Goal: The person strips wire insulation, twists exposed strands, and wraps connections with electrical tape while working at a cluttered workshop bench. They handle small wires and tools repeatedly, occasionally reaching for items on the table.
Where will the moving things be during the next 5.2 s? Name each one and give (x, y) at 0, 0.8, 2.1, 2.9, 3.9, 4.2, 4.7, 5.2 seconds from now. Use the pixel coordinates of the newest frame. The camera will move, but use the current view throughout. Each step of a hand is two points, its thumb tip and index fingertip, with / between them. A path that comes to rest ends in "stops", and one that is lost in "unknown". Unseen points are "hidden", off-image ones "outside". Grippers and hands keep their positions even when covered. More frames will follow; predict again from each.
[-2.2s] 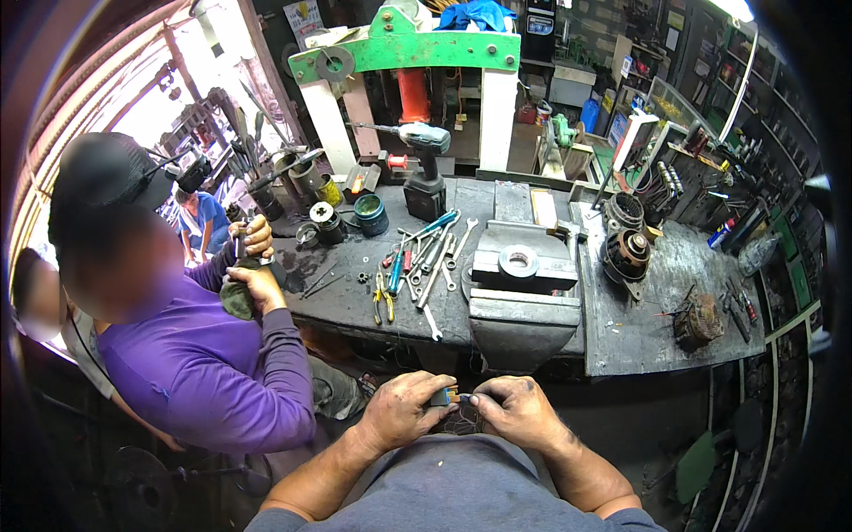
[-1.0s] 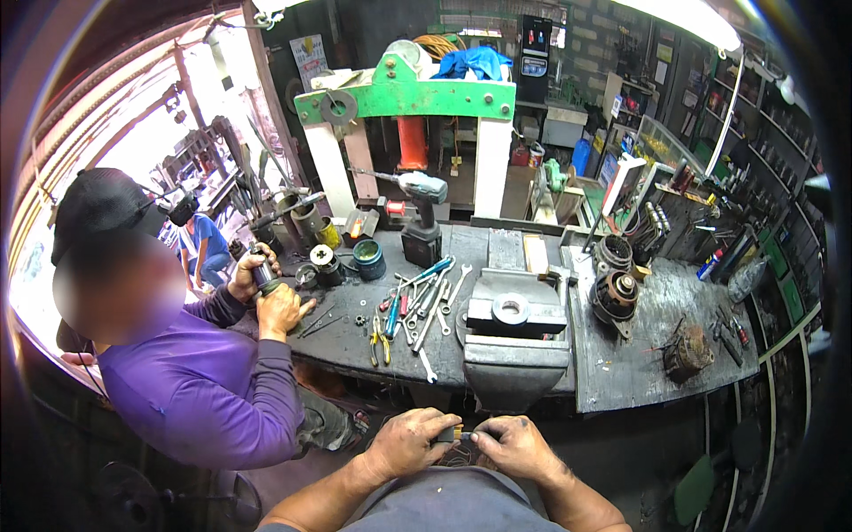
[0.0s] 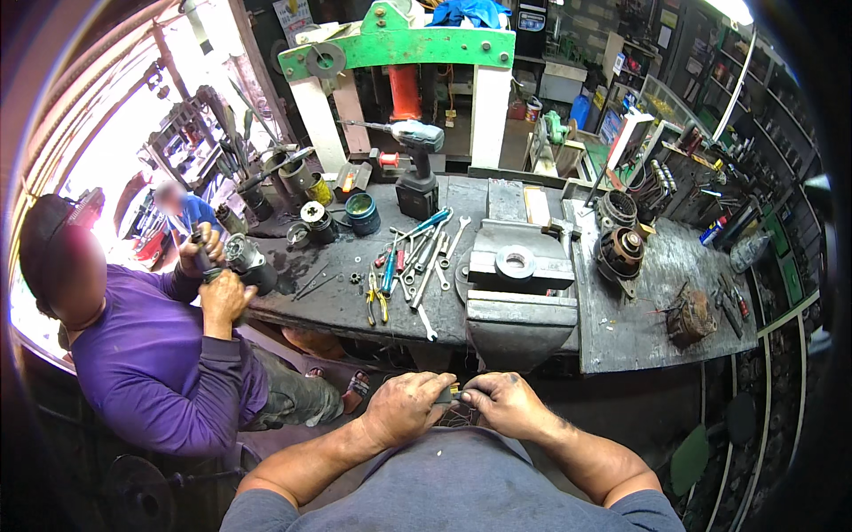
long thin electrical wire: (459, 406) (451, 436) outside (466, 434) (391, 350) (393, 350) (462, 396) (436, 412)
small yellow utility knife: (447, 395) (372, 406) hidden (323, 283) (443, 408) (511, 366) (577, 315) hidden
left hand: (450, 406)/(453, 377) (380, 411)/(399, 387) unknown
right hand: (463, 395)/(464, 392) (474, 427)/(472, 424) (618, 397)/(616, 407) (587, 458)/(582, 453) (448, 422)/(456, 411) (445, 414)/(451, 406) (576, 321)/(574, 325) (560, 308)/(561, 312)

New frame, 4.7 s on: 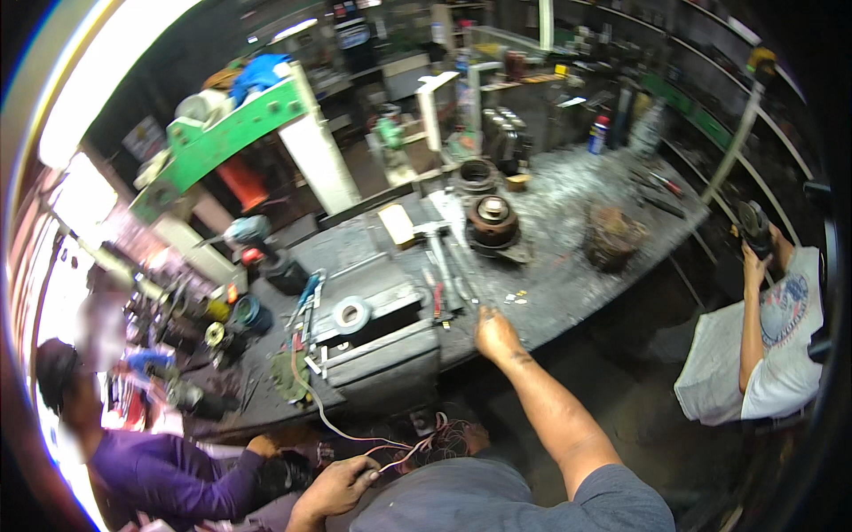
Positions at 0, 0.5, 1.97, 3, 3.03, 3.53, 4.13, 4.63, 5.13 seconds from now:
long thin electrical wire: (383, 446) (375, 466) (374, 478) (377, 472) (377, 472) (434, 489) (360, 494) (343, 508) outside
metal pliers: (465, 285) (475, 287) (410, 501) (412, 494) (412, 492) (431, 480) (406, 499) (426, 477) (467, 490)
left hand: (380, 475)/(378, 470) (370, 493)/(370, 490) (380, 492)/(385, 483) (414, 506)/(411, 495) (412, 505)/(410, 494) (441, 509)/(444, 496) (361, 501)/(366, 490) (268, 510)/(262, 504) (173, 527)/(166, 517)
right hand: (480, 313)/(485, 316) (472, 302)/(477, 303) (425, 507)/(434, 501) (432, 499)/(427, 491) (427, 500)/(422, 491) (432, 494)/(428, 491) (411, 513)/(399, 495) (435, 493)/(429, 482) (483, 500)/(485, 493)

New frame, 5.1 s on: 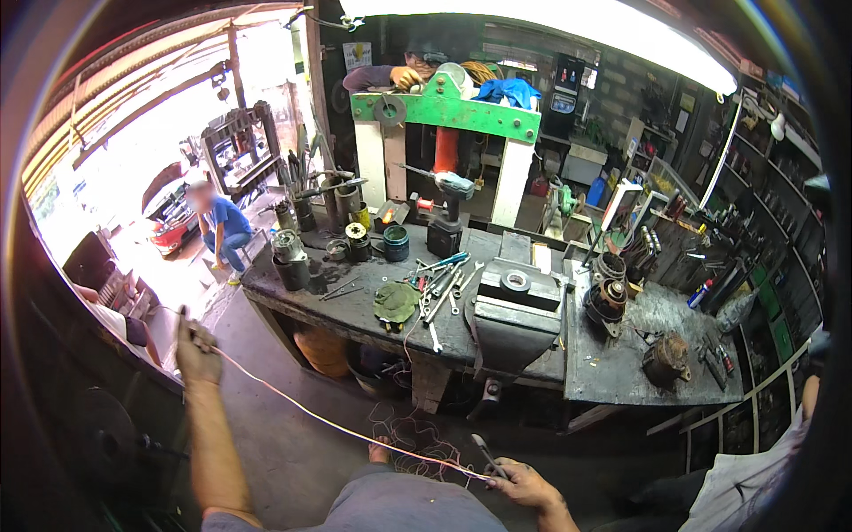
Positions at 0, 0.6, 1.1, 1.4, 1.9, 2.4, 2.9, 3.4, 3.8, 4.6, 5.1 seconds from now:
long thin electrical wire: (339, 428) (336, 435) (406, 365) (391, 349) (390, 322) (400, 321) (397, 325) (415, 327) (432, 344) (418, 351) (437, 341)
metal pliers: (491, 460) (528, 438) (436, 393) (411, 368) (410, 346) (432, 344) (421, 348) (506, 323) (543, 303) stops
small metal wire terminal: hidden hidden hidden hidden hidden hidden hidden hidden hidden (598, 359) (461, 368)
left hand: (183, 315)/(187, 304) (290, 337)/(297, 339) (399, 378)/(404, 374) (388, 364)/(393, 362) (393, 341)/(395, 337) (423, 348)/(428, 353) (417, 355)/(414, 351) (442, 343)/(416, 342) (432, 345)/(425, 355) (412, 355)/(408, 354) (439, 349)/(439, 344)
right hand: (486, 482)/(487, 480) (519, 456)/(523, 451) (439, 422)/(443, 407) (414, 397)/(421, 381) (415, 373)/(421, 369) (440, 369)/(442, 364) (434, 372)/(439, 372) (493, 351)/(499, 353) (523, 324)/(546, 315) (597, 352)/(597, 353) (474, 353)/(470, 341)

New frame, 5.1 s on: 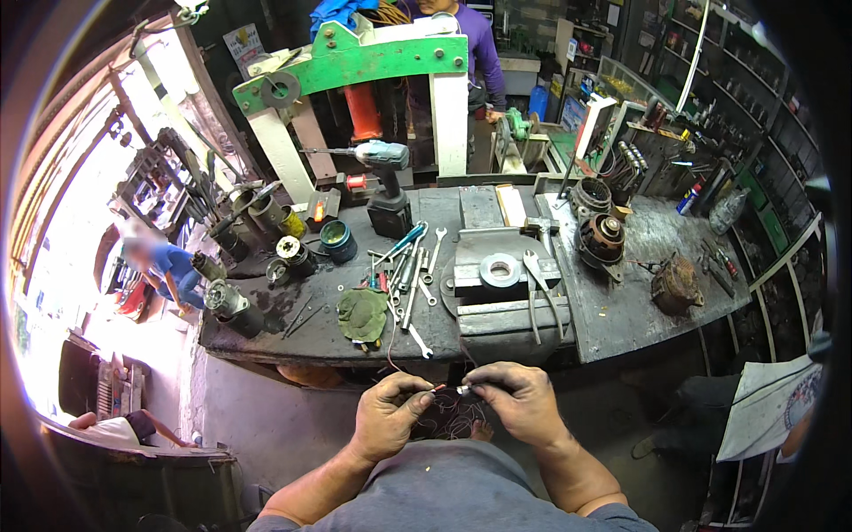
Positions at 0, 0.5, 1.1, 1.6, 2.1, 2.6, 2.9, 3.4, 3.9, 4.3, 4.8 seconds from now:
long thin electrical wire: (426, 386) (403, 393) (405, 393) (409, 392) (400, 376) (379, 345) (391, 349) (395, 353) (404, 354) (406, 360) (400, 370)
metal pliers: (539, 289) (539, 289) (539, 289) (539, 289) (539, 289) (576, 295) (449, 381) (448, 375) (451, 375) (453, 387) (450, 394)
small metal wire terminal: (463, 390) (429, 395) (432, 396) (436, 398) (428, 380) (402, 349) (414, 351) (422, 359) (424, 359) (426, 367) (422, 369)
left hand: (432, 396)/(430, 386) (421, 405)/(419, 396) (423, 406)/(420, 398) (427, 404)/(425, 399) (417, 390)/(416, 382) (391, 357)/(399, 355) (402, 357)/(409, 354) (405, 364)/(417, 364) (416, 368)/(417, 370) (417, 378)/(420, 378) (411, 382)/(411, 377)
right hand: (476, 388)/(467, 376) (442, 393)/(435, 383) (442, 393)/(436, 381) (445, 395)/(439, 385) (504, 323)/(541, 286) (579, 316)/(569, 294) (455, 412)/(466, 395) (458, 405)/(455, 379) (462, 408)/(465, 383) (461, 413)/(468, 396) (458, 425)/(465, 413)

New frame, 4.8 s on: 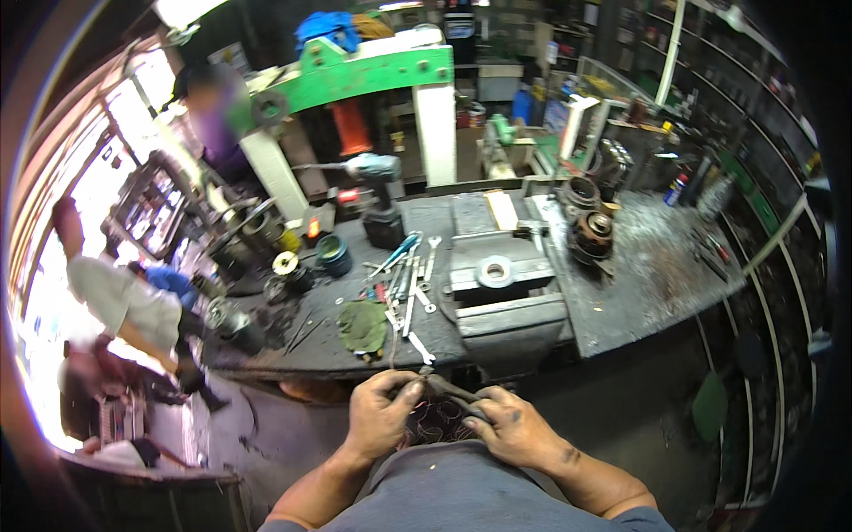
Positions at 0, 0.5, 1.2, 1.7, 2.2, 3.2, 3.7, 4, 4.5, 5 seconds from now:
long thin electrical wire: (405, 375) (402, 385) (388, 383) (383, 385) (386, 387) (391, 381) (394, 381) (379, 380) (369, 369) (377, 372)
metal pliers: (455, 395) (455, 404) (440, 403) (436, 403) (438, 404) (436, 397) (440, 400) (441, 401) (430, 396) (426, 397)
small metal wire terminal: (426, 372) (432, 381) (415, 377) (411, 380) (415, 385) (409, 386) (411, 388) (411, 377) (397, 368) (398, 369)
left hand: (416, 386)/(416, 381) (423, 396)/(421, 391) (411, 393)/(408, 390) (406, 398)/(402, 391) (407, 402)/(402, 396) (409, 398)/(403, 390) (406, 402)/(402, 397) (415, 396)/(410, 385) (398, 387)/(394, 380) (390, 383)/(386, 373)
right hand: (465, 425)/(471, 413) (466, 433)/(474, 422) (444, 429)/(457, 422) (450, 430)/(453, 419) (447, 428)/(455, 419) (458, 418)/(455, 402) (456, 424)/(462, 411) (446, 416)/(456, 416) (430, 409)/(445, 411) (434, 419)/(433, 407)

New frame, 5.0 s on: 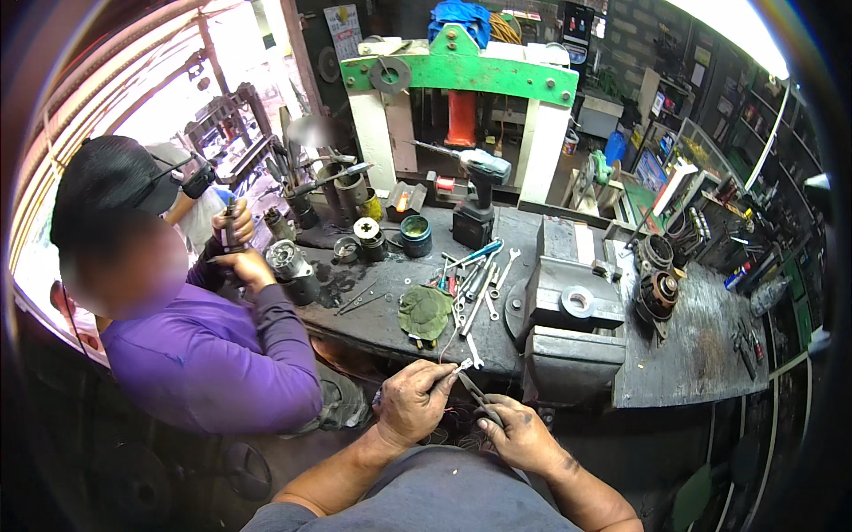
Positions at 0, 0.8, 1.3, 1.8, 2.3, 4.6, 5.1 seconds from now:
long thin electrical wire: (445, 362) (455, 372) (455, 375) (456, 383) (456, 383) (531, 378) (530, 376)
metal pliers: (481, 399) (497, 410) (496, 417) (494, 421) (498, 422) (635, 354) (635, 354)
small metal wire terminal: (466, 364) (489, 379) (488, 383) (484, 389) (489, 391) (534, 362) (536, 359)
left hand: (454, 376)/(453, 365) (473, 387)/(477, 376) (474, 395)/(475, 384) (471, 402)/(471, 391) (474, 402)/(477, 392) (540, 368)/(529, 374) (540, 366)/(533, 371)
right hand: (479, 422)/(479, 410) (493, 437)/(499, 433) (493, 440)/(502, 442) (493, 447)/(499, 447) (496, 449)/(505, 446) (715, 380)/(728, 375) unknown

